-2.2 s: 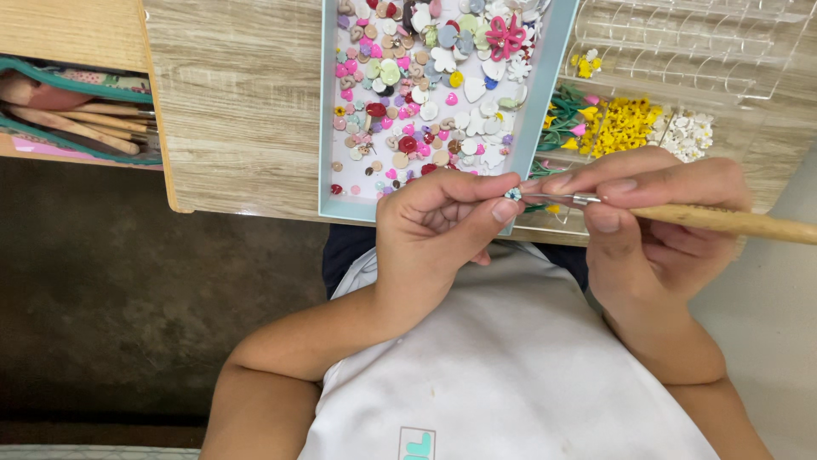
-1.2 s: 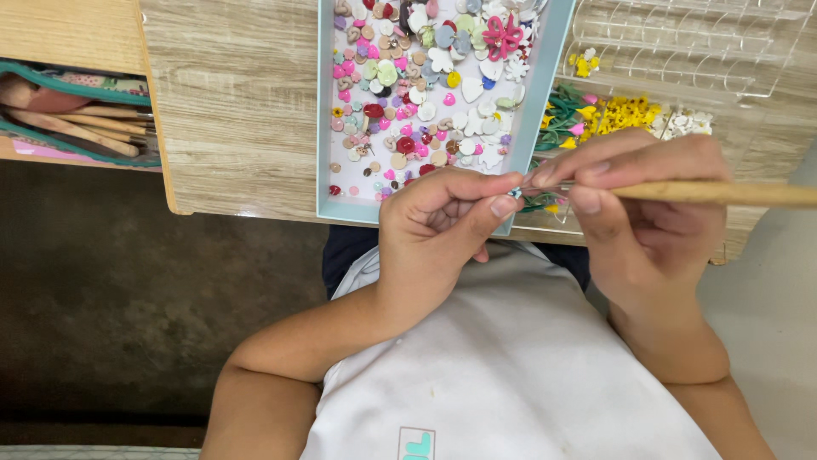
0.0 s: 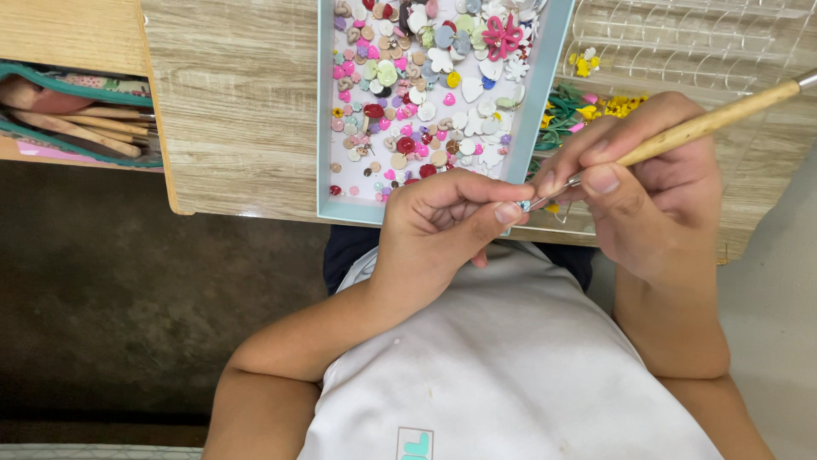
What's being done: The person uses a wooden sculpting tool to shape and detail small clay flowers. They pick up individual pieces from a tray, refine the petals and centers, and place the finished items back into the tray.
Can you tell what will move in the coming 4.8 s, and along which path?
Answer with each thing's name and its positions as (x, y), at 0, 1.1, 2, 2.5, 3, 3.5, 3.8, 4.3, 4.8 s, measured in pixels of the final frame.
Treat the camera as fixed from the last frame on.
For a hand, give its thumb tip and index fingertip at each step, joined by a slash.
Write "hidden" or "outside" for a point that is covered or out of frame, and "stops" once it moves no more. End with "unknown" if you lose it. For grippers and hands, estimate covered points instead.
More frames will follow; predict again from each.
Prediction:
wooden sculpting tool with metal tips: (696, 128) (603, 225) (600, 235) (608, 222) (604, 226) (600, 224) (597, 225) (593, 228) (606, 225)
small light blue clay flower: (525, 206) (507, 189) (510, 189) (519, 188) (520, 188) (516, 188) (514, 188) (513, 190) (510, 182)
left hand: (512, 209)/(521, 195) (505, 204)/(499, 183) (502, 201)/(502, 184) (507, 200)/(518, 165) (509, 199)/(521, 165) (512, 204)/(523, 162) (508, 201)/(523, 161) (510, 204)/(524, 161) (505, 199)/(516, 161)
right hand: (596, 169)/(604, 153) (536, 184)/(532, 182) (535, 188)/(531, 183) (532, 180)/(544, 173) (533, 184)/(540, 181) (533, 184)/(538, 179) (529, 187)/(536, 183) (525, 189)/(530, 185) (543, 187)/(545, 178)

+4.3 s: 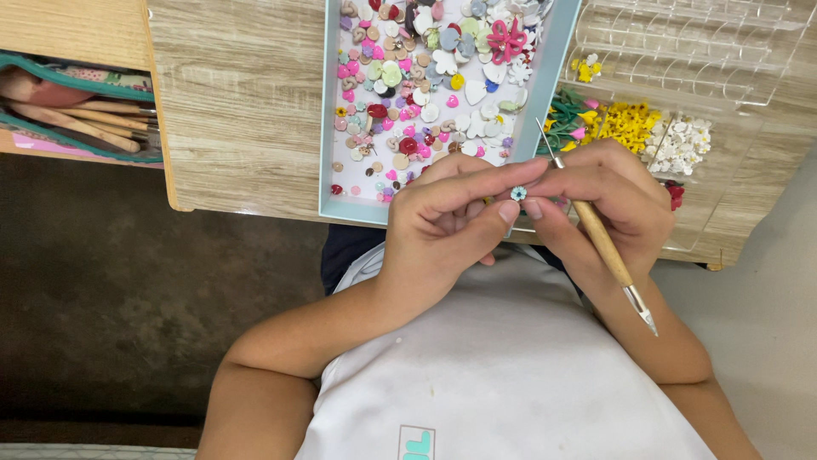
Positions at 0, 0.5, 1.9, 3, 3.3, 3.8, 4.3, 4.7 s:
wooden sculpting tool with metal tips: (596, 231) (609, 229) (712, 241) (721, 263) (721, 264) (720, 265) (650, 307) (616, 309)
left hand: (515, 207)/(530, 165) (511, 202)/(521, 164) (509, 197)/(515, 163) (517, 217)/(508, 199) (518, 218)/(509, 201) (517, 215)/(514, 201) (507, 209)/(499, 196) (505, 207)/(495, 195)
right hand: (529, 192)/(534, 188) (547, 190)/(550, 181) (588, 196)/(586, 187) (575, 214)/(612, 231) (576, 214)/(611, 230) (568, 216)/(596, 230) (549, 228)/(555, 243) (540, 231)/(548, 242)

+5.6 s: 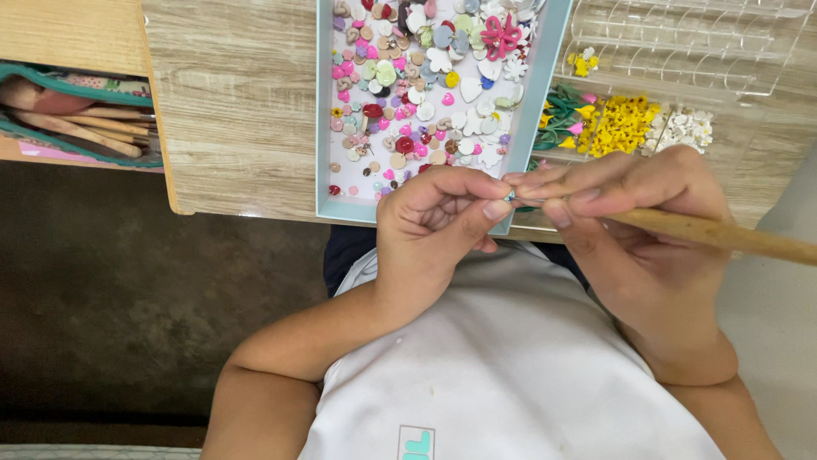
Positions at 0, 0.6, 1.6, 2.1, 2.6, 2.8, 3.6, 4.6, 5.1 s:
wooden sculpting tool with metal tips: (696, 230) (608, 308) (670, 292) (692, 293) (678, 297) (668, 307) (633, 316) (673, 293) (690, 293)
small light blue clay flower: (509, 194) (500, 188) (506, 201) (513, 207) (512, 206) (513, 207) (514, 210) stops
left hand: (501, 206)/(497, 194) (489, 200)/(488, 186) (497, 211)/(495, 188) (503, 220)/(500, 202) (505, 219)/(497, 203) stops
right hand: (552, 214)/(589, 212) (524, 228)/(526, 227) (553, 215)/(547, 244) (559, 225)/(583, 252) (552, 230)/(566, 251) (547, 239)/(562, 253) (544, 240)/(555, 246) (559, 232)/(581, 249) (553, 235)/(569, 251)

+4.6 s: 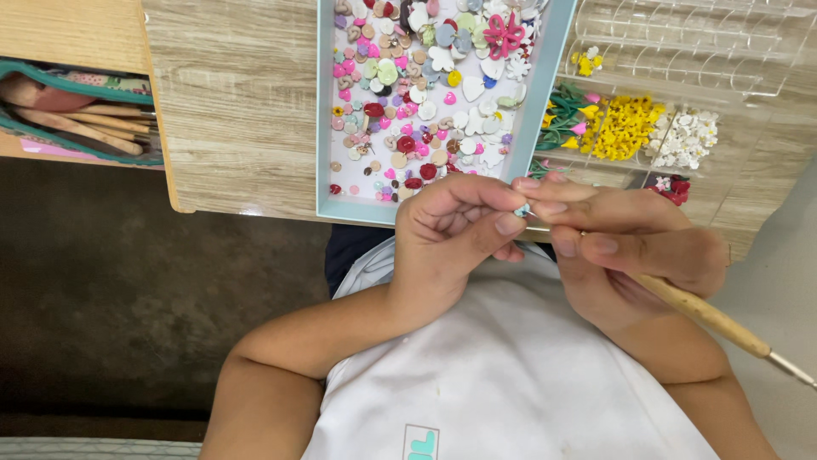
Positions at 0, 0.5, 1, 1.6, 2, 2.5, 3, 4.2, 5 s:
wooden sculpting tool with metal tips: (677, 296) (694, 297) (686, 282) (647, 301) (636, 305) (626, 304) (660, 301) (711, 256) (687, 264)
small light blue clay flower: (522, 211) (522, 210) (520, 207) (517, 204) (517, 203) (514, 200) (522, 206) (517, 194) (517, 183)
left hand: (513, 220)/(511, 205) (512, 221)/(510, 205) (510, 215)/(510, 200) (508, 214)/(506, 199) (507, 212)/(507, 197) (506, 209)/(504, 197) (509, 214)/(512, 199) (506, 201)/(515, 179) (508, 198)/(515, 169)
right hand: (561, 234)/(583, 252) (555, 237)/(571, 254) (556, 225)/(576, 245) (552, 229)/(568, 247) (550, 233)/(563, 244) (545, 231)/(563, 241) (556, 242)/(579, 255) (603, 201)/(647, 208) (605, 211)/(628, 199)

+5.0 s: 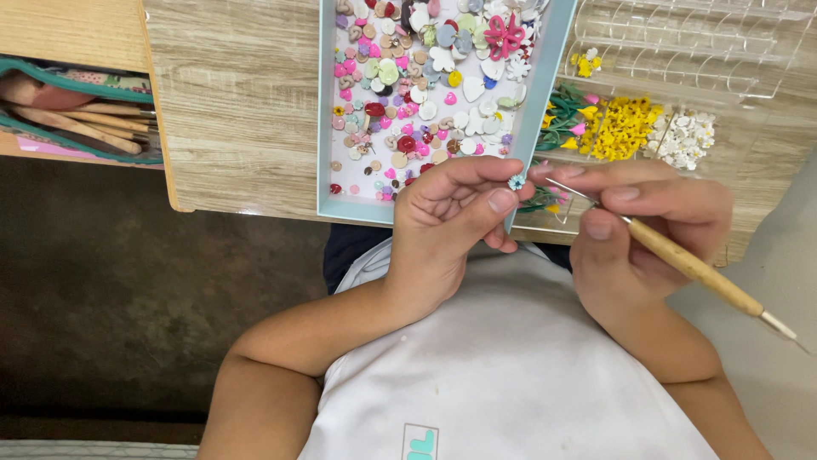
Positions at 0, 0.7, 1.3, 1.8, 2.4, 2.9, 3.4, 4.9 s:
wooden sculpting tool with metal tips: (684, 262) (686, 294) (685, 303) (687, 291) (609, 326) (641, 312) (627, 327) (566, 321)
small light blue clay flower: (516, 183) (522, 187) (524, 195) (529, 197) (526, 192) (522, 191) (525, 197) (509, 180)
left hand: (507, 197)/(514, 169) (514, 199)/(519, 174) (512, 202)/(525, 181) (517, 203)/(530, 184) (515, 200)/(525, 176) (510, 197)/(523, 176) (512, 203)/(524, 183) (499, 190)/(506, 168)
right hand: (603, 210)/(626, 198) (574, 225)/(606, 248) (568, 232)/(590, 255) (568, 220)/(579, 242) (550, 227)/(553, 236) (554, 227)/(564, 247) (553, 251)/(556, 215) (524, 238)/(541, 202)

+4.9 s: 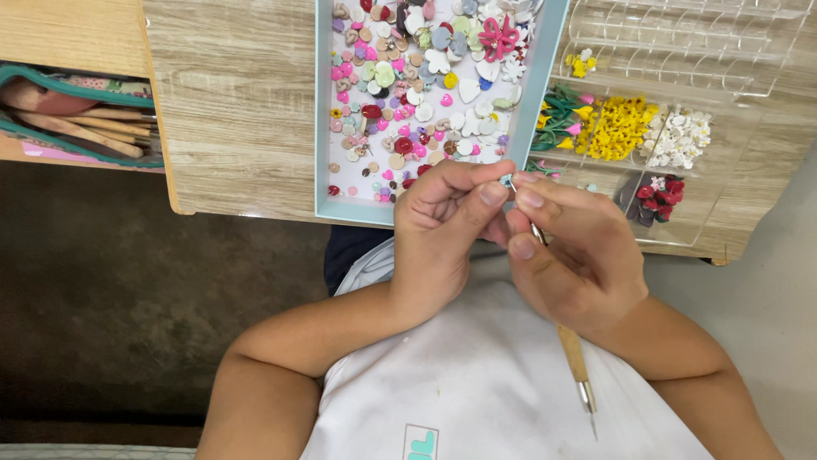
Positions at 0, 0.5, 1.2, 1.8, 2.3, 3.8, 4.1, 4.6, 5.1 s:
wooden sculpting tool with metal tips: (563, 319) (615, 311) (626, 302) (629, 255) (631, 257) (605, 252) (620, 251) (697, 293) (704, 306)
small light blue clay flower: (506, 180) (513, 183) (513, 177) (500, 174) (502, 165) (540, 148) (549, 154) (655, 203) hidden
left hand: (495, 190)/(503, 168) (501, 192)/(514, 168) (498, 187)/(512, 161) (476, 174)/(503, 158) (492, 178)/(513, 133) (509, 180)/(532, 136) (513, 184)/(541, 143) (534, 223)/(530, 213) (493, 185)/(500, 187)
right hand: (521, 237)/(537, 201) (540, 218)/(543, 238) (560, 211)/(561, 226) (589, 186)/(578, 171) (603, 185)/(592, 147) (575, 170)/(556, 147) (570, 176)/(561, 144) (664, 204)/(670, 204) (668, 258)/(678, 196)

